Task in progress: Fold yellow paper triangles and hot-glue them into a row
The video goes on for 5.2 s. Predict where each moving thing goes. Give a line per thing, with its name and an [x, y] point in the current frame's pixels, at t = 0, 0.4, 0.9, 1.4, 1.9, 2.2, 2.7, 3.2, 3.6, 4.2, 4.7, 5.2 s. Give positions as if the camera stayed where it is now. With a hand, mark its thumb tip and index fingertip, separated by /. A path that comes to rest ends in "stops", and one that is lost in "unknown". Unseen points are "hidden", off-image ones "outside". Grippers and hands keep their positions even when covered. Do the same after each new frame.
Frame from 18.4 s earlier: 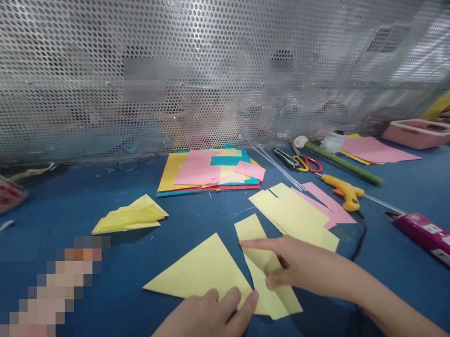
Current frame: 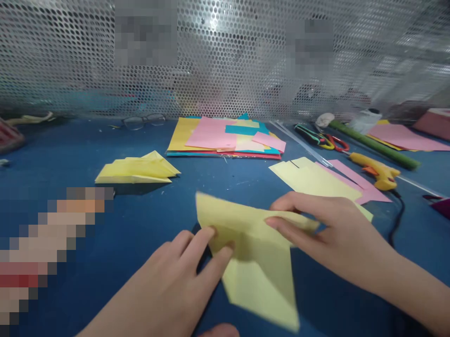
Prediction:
yellow paper sheet for folding: [255, 255] [253, 263] [254, 269] [253, 274] [250, 280] [249, 279] [247, 279] [244, 278] [246, 278] [254, 278] [250, 278] [250, 283]
left hand: [229, 315]/[230, 248] [214, 272]/[232, 254] [193, 272]/[228, 270] [196, 274]/[223, 260] [217, 282]/[228, 250] [221, 282]/[233, 246] [219, 278]/[233, 248] [217, 285]/[231, 254] [220, 280]/[236, 248] [219, 269]/[225, 246] [227, 287]/[225, 256] [228, 298]/[232, 250]
right hand: [269, 218]/[270, 224] [271, 226]/[251, 209] [258, 216]/[253, 195] [261, 220]/[249, 206] [254, 245]/[244, 250] [253, 258]/[243, 259] [251, 268]/[239, 254] [242, 287]/[223, 221] [269, 288]/[249, 244] [254, 231]/[238, 221] [255, 229]/[238, 224] [256, 236]/[234, 237]

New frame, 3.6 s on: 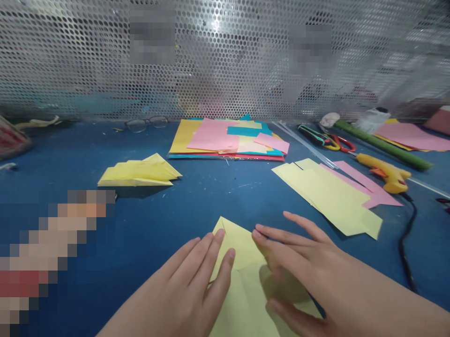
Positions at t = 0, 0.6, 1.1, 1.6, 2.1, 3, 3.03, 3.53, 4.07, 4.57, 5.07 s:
yellow paper sheet for folding: [247, 286] [255, 288] [252, 288] [251, 293] [253, 293] [253, 298] [253, 298] [255, 299] stops
left hand: [220, 288]/[237, 255] [219, 277]/[226, 252] [227, 297]/[225, 262] [229, 307]/[233, 257] [223, 306]/[229, 268] [227, 299]/[229, 264] [227, 300]/[229, 265] [232, 299]/[230, 262] [221, 286]/[231, 250] [233, 287]/[235, 247] [234, 291]/[238, 249]
right hand: [271, 298]/[250, 251] [255, 238]/[239, 227] [257, 236]/[239, 230] [257, 243]/[235, 244] [255, 247]/[241, 245] [265, 258]/[237, 248] [265, 259]/[237, 250] [265, 262]/[238, 250] [267, 261]/[245, 253] [272, 266]/[250, 258] [270, 265]/[272, 270]

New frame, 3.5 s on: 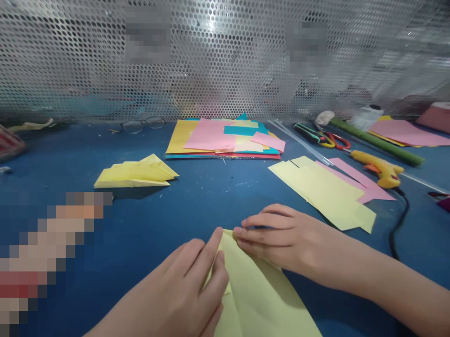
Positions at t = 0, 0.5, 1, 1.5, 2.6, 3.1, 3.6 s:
yellow paper sheet for folding: [252, 294] [252, 292] [252, 294] [252, 296] [250, 293] [253, 293] [259, 238]
left hand: [229, 295]/[228, 259] [219, 283]/[228, 248] [230, 283]/[233, 244] [232, 287]/[235, 246] [232, 291]/[229, 253] [233, 285]/[230, 244] [232, 300]/[238, 247]
right hand: [261, 257]/[235, 247] [263, 256]/[242, 250] [267, 261]/[247, 254] [265, 260]/[269, 265] [249, 284]/[225, 259] [257, 273]/[228, 258] [263, 240]/[240, 241]

